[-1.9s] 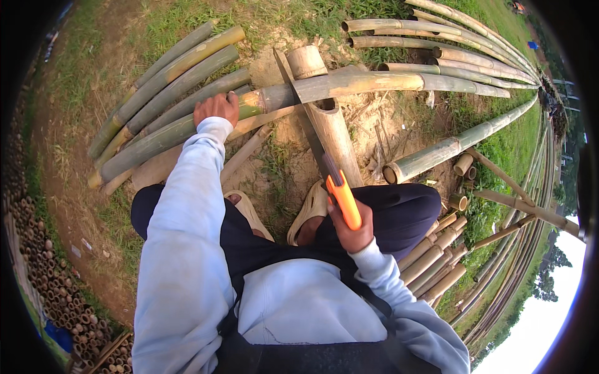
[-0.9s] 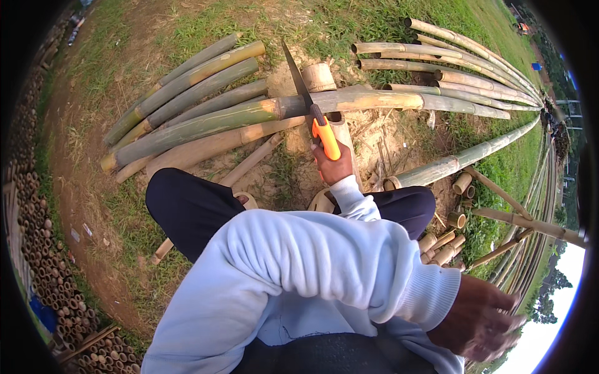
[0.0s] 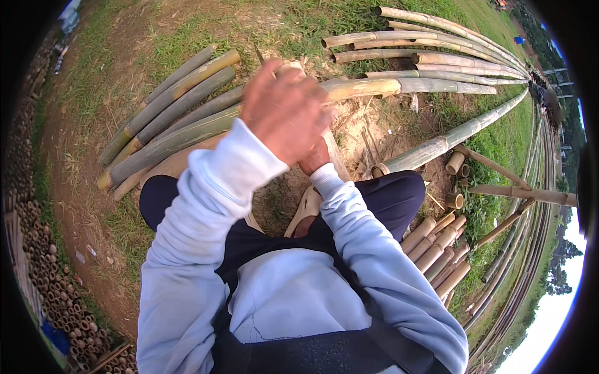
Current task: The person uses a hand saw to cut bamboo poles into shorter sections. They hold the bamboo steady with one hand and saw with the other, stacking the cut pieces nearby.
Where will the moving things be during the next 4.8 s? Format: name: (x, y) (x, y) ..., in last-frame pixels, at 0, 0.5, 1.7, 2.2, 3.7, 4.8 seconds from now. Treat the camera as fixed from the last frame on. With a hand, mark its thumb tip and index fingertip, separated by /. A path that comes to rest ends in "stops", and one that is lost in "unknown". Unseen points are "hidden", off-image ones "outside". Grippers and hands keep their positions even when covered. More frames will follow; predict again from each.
hand saw with orange handle: (259, 56) (278, 104) (300, 156) (290, 134) (282, 111) (280, 116)
long green-yellow bamboo pole: (342, 90) (342, 90) (286, 96) (291, 94) (295, 97) (291, 93)
left hand: (317, 137)/(302, 118) (200, 93)/(192, 90) (217, 108)/(206, 121) (221, 109)/(209, 122) stops
right hand: (285, 143)/(290, 138) (278, 143)/(286, 138) (309, 205)/(313, 201) (300, 180)/(305, 180) (287, 154)/(293, 158) (285, 158)/(289, 155)

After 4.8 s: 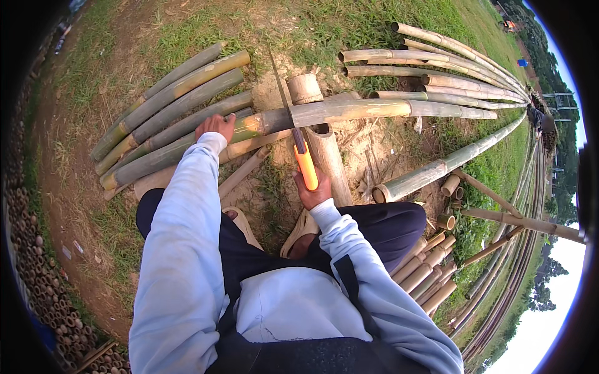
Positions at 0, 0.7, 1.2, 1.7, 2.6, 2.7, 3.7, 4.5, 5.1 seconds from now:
hand saw with orange handle: (295, 131) (307, 178) (303, 172) (330, 145) (449, 162) (451, 171) (411, 143) (346, 129) (366, 132)
long green-yellow bamboo pole: (314, 113) (321, 113) (329, 110) (382, 102) (399, 104) (399, 103) (313, 112) (231, 147) (231, 147)
short green bamboo section: hidden hidden hidden (165, 142) (181, 117) stops
thin tan bamboo measuring stick: (231, 180) (231, 180) (231, 180) (231, 180) (231, 180) (231, 180) (231, 180) (178, 245) (164, 206)
left hand: (233, 115)/(219, 123) (230, 118)/(218, 126) (226, 115)/(213, 122) (209, 100)/(199, 110) (348, 120)/(342, 98) (348, 122)/(342, 101) (152, 168)/(150, 136) (193, 219)/(187, 206) (165, 204)/(163, 187)
right hand: (294, 176)/(299, 173) (312, 232)/(315, 226) (306, 218)/(310, 212) (333, 218)/(335, 211) (424, 231)/(416, 231) (426, 237)/(420, 234) (402, 222)/(396, 220) (365, 220)/(360, 216) (377, 216)/(372, 221)

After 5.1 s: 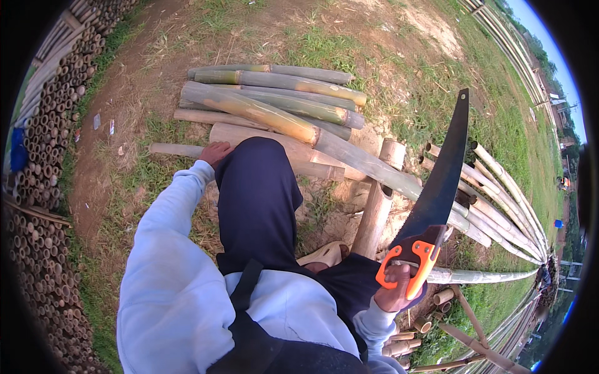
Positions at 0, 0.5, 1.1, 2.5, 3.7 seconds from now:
hand saw with orange handle: (433, 206) (438, 210) (432, 204) (398, 208) (384, 189)
long green-yellow bamboo pole: (346, 153) (346, 153) (346, 153) (395, 176) (401, 177)
thin tan bamboo measuring stick: (234, 157) (297, 111) (305, 118) (297, 124) (294, 122)
left hand: (227, 157)/(236, 144) (285, 120)/(290, 94) (312, 132)/(308, 113) (353, 174)/(363, 150) (348, 168)/(349, 149)
right hand: (407, 267)/(401, 270) (413, 268)/(405, 271) (408, 265)/(402, 263) (378, 247)/(378, 244) (364, 228)/(364, 229)

